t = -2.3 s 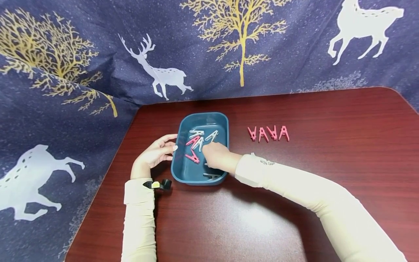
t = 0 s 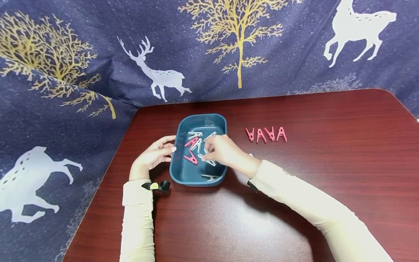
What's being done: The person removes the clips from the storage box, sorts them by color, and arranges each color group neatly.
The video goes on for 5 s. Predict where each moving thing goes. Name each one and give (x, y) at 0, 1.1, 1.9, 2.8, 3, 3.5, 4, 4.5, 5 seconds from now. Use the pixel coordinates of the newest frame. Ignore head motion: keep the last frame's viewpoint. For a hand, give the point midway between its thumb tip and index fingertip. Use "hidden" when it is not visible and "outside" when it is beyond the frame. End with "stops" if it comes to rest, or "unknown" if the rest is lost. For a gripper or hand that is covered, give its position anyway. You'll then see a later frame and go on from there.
white plastic clip: (208, 159) (243, 151) (262, 155) (262, 160) stops
right hand: (204, 156) (243, 146) (261, 151) (262, 155) (262, 155) (262, 155) (263, 154) (264, 152) (257, 148)

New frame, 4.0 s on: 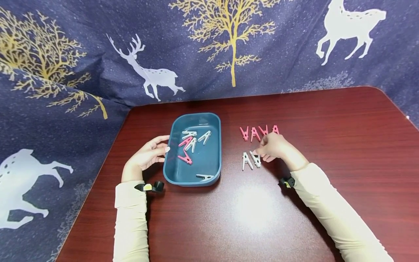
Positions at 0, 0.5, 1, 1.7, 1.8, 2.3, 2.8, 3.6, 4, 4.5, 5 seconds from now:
right hand: (257, 153) (258, 151) (251, 147) (226, 148) (221, 149) (202, 159) (199, 171) (199, 175) stops

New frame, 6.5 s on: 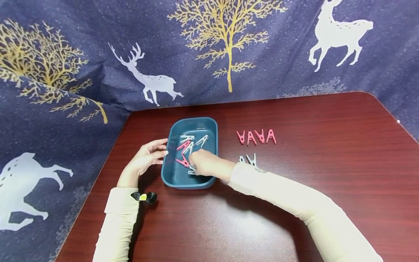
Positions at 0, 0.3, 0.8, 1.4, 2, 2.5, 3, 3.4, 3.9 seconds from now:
white plastic clip: (193, 171) (194, 165) (199, 158) (209, 157) (228, 153) (244, 152) (255, 152) (261, 155) (265, 159)
right hand: (195, 171) (193, 164) (196, 157) (209, 155) (230, 151) (246, 150) (257, 150) (264, 151) (267, 157)

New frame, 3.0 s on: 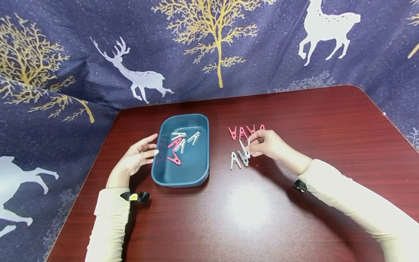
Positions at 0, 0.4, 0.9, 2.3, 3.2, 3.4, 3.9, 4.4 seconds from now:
white plastic clip: (246, 148) (252, 151) (257, 155) (257, 157) (263, 157) (264, 157) stops
right hand: (248, 146) (255, 147) (259, 153) (260, 154) (265, 153) stops

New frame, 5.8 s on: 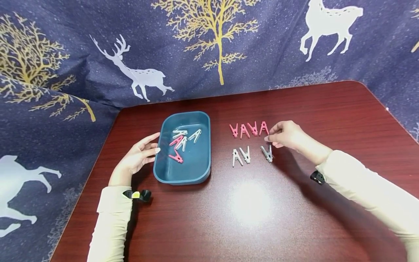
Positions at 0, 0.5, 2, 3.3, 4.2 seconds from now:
right hand: (267, 137) (262, 126) (203, 121) (188, 132) (190, 132)

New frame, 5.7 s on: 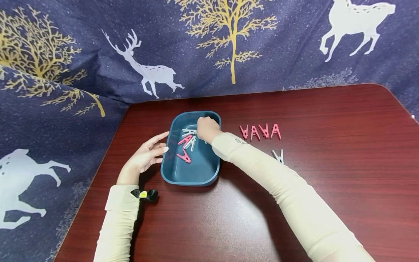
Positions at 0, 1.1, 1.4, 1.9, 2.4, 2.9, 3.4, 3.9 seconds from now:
white plastic clip: (204, 140) (202, 140) (201, 140) (199, 140) (200, 136) (201, 133) (204, 132) (211, 133)
right hand: (199, 130) (196, 137) (195, 137) (194, 137) (197, 133) (198, 127) (201, 127) (207, 128)

